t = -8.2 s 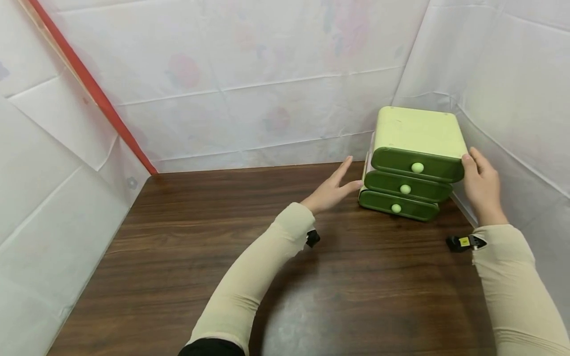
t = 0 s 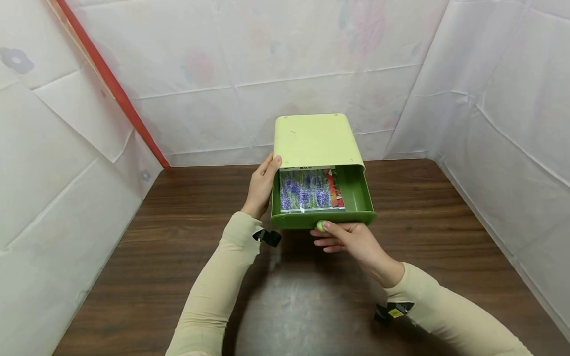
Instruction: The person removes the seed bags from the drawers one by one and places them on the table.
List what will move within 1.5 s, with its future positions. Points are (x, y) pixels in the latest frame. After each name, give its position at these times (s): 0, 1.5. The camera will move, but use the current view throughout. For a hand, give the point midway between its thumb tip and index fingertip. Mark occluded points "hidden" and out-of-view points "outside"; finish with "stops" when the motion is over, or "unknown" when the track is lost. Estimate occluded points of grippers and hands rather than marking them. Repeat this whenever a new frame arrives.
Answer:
right hand: (310, 225) (334, 206)

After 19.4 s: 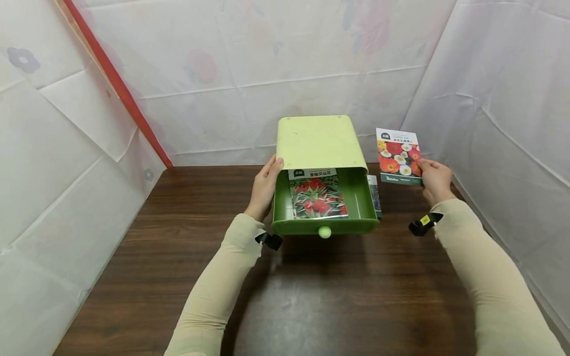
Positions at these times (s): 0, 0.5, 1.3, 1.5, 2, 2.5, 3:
red and white poppy seed packet: hidden (395, 184) (393, 196) stops

